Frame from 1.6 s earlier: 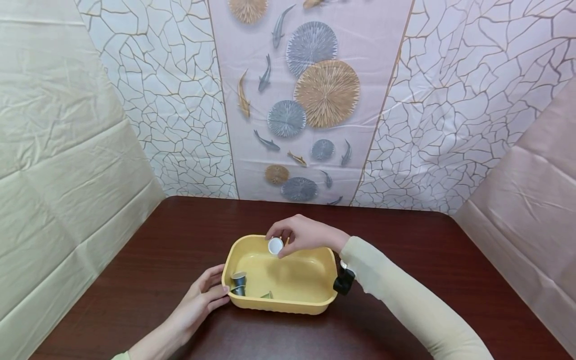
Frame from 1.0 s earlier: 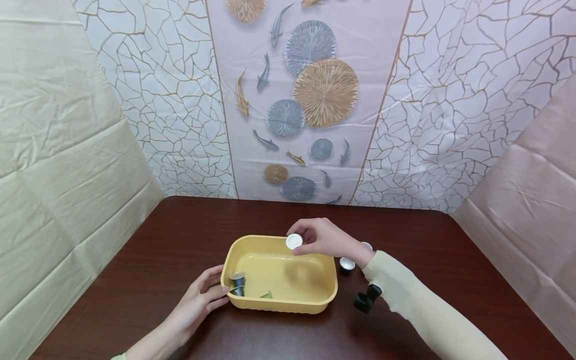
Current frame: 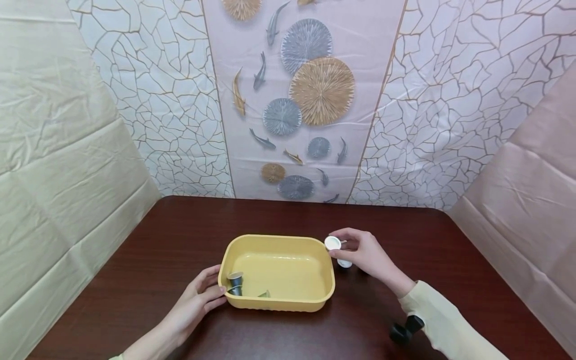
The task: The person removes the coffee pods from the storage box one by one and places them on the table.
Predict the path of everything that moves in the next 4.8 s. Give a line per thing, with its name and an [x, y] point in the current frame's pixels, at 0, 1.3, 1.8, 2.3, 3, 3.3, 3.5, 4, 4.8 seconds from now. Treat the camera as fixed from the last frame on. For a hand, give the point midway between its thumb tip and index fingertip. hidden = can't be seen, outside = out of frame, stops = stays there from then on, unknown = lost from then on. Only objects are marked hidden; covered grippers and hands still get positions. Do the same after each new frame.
dark coffee pod with silver lid: [333, 244] [347, 276] [347, 281] stops
right hand: [334, 244] [350, 274] [350, 279] [351, 279] [352, 278] [353, 277] [355, 276] [356, 264] [331, 241]

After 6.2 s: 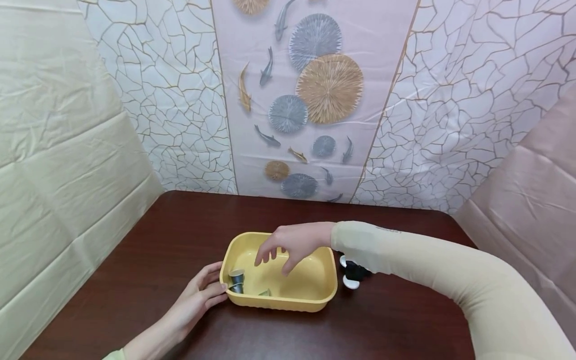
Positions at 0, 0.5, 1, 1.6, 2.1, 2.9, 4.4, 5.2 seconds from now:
light green coffee pod: [265, 293] [265, 293] [266, 293] [265, 292] [263, 281] [276, 266] [310, 244] [336, 247]
right hand: [276, 269] [268, 288] [272, 294] [271, 293] [268, 283] [277, 269] [313, 247] [338, 248]

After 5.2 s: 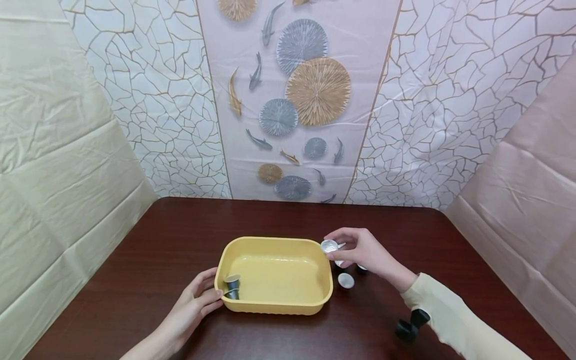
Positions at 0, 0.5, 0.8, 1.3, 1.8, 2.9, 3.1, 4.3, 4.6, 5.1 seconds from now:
light green coffee pod: [329, 247] [347, 254] [363, 261] [369, 275] [369, 282] stops
right hand: [331, 248] [350, 253] [365, 259] [372, 273] [372, 279] [372, 280] [373, 280] [376, 276] [376, 267] [364, 250]

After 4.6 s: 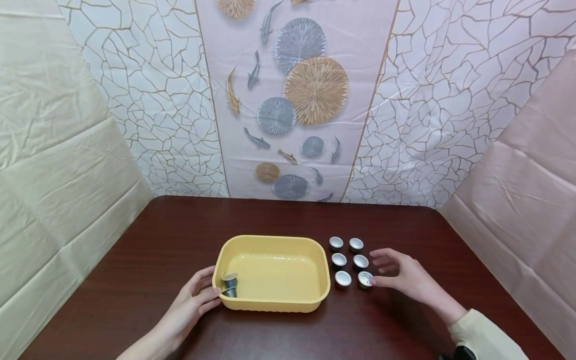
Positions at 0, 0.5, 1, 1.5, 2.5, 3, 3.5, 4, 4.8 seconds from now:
blue-gray coffee pod: [230, 280] [230, 280] [230, 280] [230, 280] [230, 280] [230, 280] [230, 280] [231, 279] [235, 267]
right hand: [373, 265] [361, 248] [337, 239] [310, 232] [258, 243] [241, 261] [238, 280] [238, 281] [243, 268]

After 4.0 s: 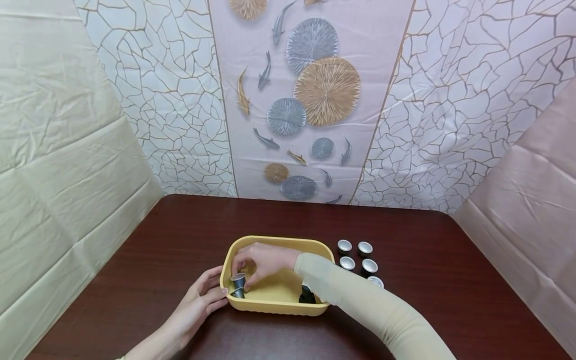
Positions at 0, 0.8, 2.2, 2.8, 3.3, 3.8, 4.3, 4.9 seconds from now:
blue-gray coffee pod: [239, 280] [243, 267] [260, 247] [280, 247] [302, 245] [325, 247] [347, 260] [355, 288]
right hand: [246, 282] [250, 269] [262, 247] [282, 249] [303, 246] [327, 247] [348, 261] [357, 287]

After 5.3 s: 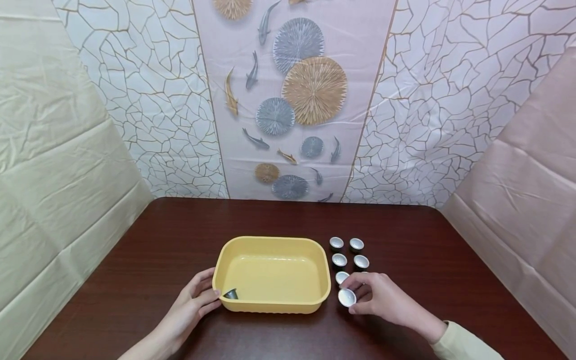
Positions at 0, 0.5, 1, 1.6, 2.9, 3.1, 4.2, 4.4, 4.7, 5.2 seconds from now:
right hand: [350, 299] [351, 307] [351, 306] [352, 305] [356, 287] [353, 278] [297, 249] [284, 247] [269, 249] [252, 256]

